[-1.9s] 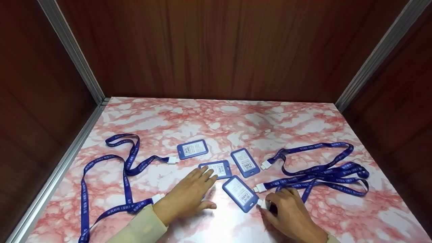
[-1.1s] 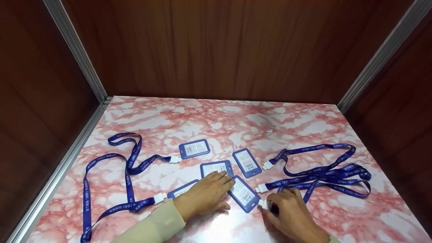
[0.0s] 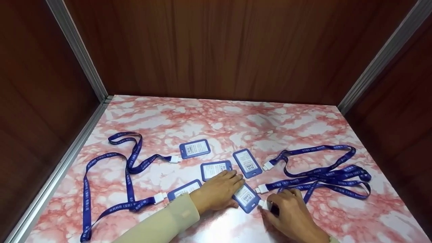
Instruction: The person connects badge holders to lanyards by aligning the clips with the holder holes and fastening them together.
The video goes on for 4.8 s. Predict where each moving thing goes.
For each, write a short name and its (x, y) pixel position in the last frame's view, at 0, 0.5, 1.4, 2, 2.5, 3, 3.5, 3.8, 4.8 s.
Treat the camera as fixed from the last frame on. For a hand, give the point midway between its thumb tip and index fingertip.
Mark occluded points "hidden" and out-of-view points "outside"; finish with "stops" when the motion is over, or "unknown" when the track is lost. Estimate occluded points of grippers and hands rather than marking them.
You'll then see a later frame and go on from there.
left hand: (245, 190) (245, 191) (242, 197) (240, 198) stops

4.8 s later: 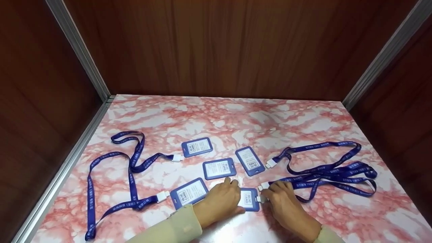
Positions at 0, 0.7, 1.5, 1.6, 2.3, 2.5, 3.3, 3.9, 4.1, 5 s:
left hand: (243, 199) (243, 200) (244, 198) (245, 196) (244, 192) (244, 191) (241, 186) (240, 185) (239, 185) (237, 185)
right hand: (269, 197) (268, 198) (266, 197) (266, 197) (268, 192) (270, 190) (275, 186) (278, 183) (276, 182) (269, 182)

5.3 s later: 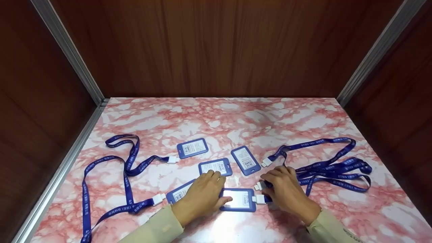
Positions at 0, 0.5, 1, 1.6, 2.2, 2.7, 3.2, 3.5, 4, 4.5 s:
left hand: (231, 185) (228, 184) (228, 183) (228, 181) (224, 174) (219, 169) (217, 167) (217, 167) (219, 170) (220, 173)

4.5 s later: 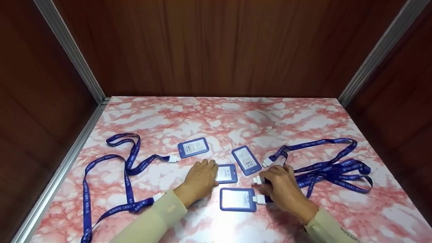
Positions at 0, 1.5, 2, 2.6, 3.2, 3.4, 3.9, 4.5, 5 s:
right hand: (261, 180) (260, 181) (258, 178) (256, 179) (254, 179) (253, 179) stops

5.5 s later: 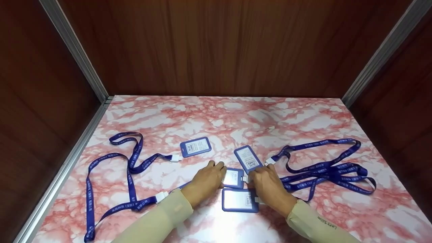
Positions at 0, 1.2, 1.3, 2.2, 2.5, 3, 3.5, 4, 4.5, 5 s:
right hand: (254, 180) (253, 181) (253, 181) (252, 181) (252, 180) (253, 180) (254, 178) (258, 177) (260, 178) (264, 175)

